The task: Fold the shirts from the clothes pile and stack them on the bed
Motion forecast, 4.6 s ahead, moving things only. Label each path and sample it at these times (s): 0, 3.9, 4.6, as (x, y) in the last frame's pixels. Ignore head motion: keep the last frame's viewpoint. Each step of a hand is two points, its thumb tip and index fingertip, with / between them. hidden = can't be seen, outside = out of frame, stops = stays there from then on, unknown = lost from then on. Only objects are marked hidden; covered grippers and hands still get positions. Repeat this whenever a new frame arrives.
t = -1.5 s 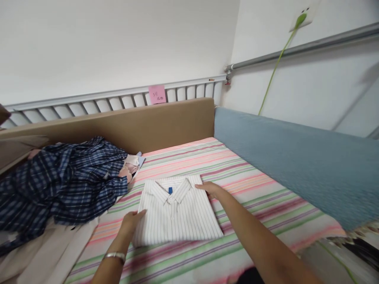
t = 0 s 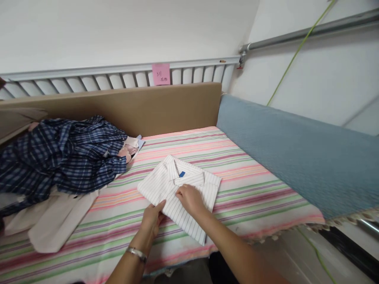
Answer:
white striped shirt: (181, 194) (221, 166) (221, 166)
left hand: (165, 201)/(163, 199) (131, 234)/(130, 216) (128, 241)/(128, 221)
right hand: (178, 194)/(177, 196) (166, 210)/(163, 199) (160, 224)/(159, 209)

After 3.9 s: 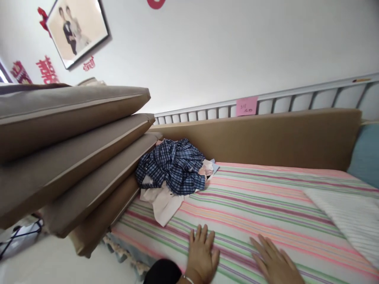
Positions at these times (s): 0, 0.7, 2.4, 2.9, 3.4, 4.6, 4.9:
blue plaid shirt: (173, 166) (173, 166) (235, 243) (242, 199) (246, 169) (227, 226) (254, 252)
left hand: (218, 249)/(215, 231) (215, 254)/(212, 235) outside unknown
right hand: (257, 252)/(250, 236) (248, 264)/(244, 245) unknown

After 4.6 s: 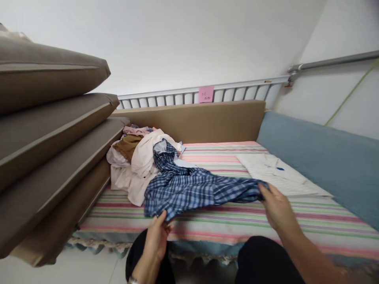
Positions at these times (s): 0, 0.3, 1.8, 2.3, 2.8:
blue plaid shirt: (192, 189) (210, 201) (198, 212) (196, 153) (195, 105)
left hand: (165, 211)/(164, 212) (202, 236)/(198, 241) (117, 216)/(114, 220) unknown
right hand: (256, 186)/(251, 180) (277, 203)/(274, 199) (282, 242)/(261, 229) unknown

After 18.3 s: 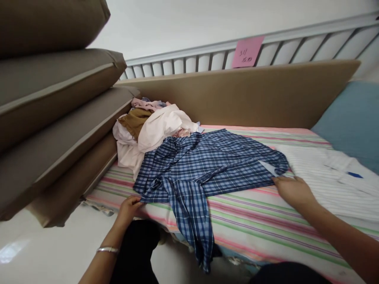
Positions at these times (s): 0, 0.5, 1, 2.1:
blue plaid shirt: (204, 164) (201, 165) (197, 167) (185, 169)
left hand: (143, 201)/(143, 202) (150, 200)/(152, 198) (150, 200)/(156, 197) (152, 197)/(155, 195)
right hand: (277, 182)/(271, 182) (216, 240)/(212, 238) (191, 247)/(191, 259) (274, 185)/(271, 187)

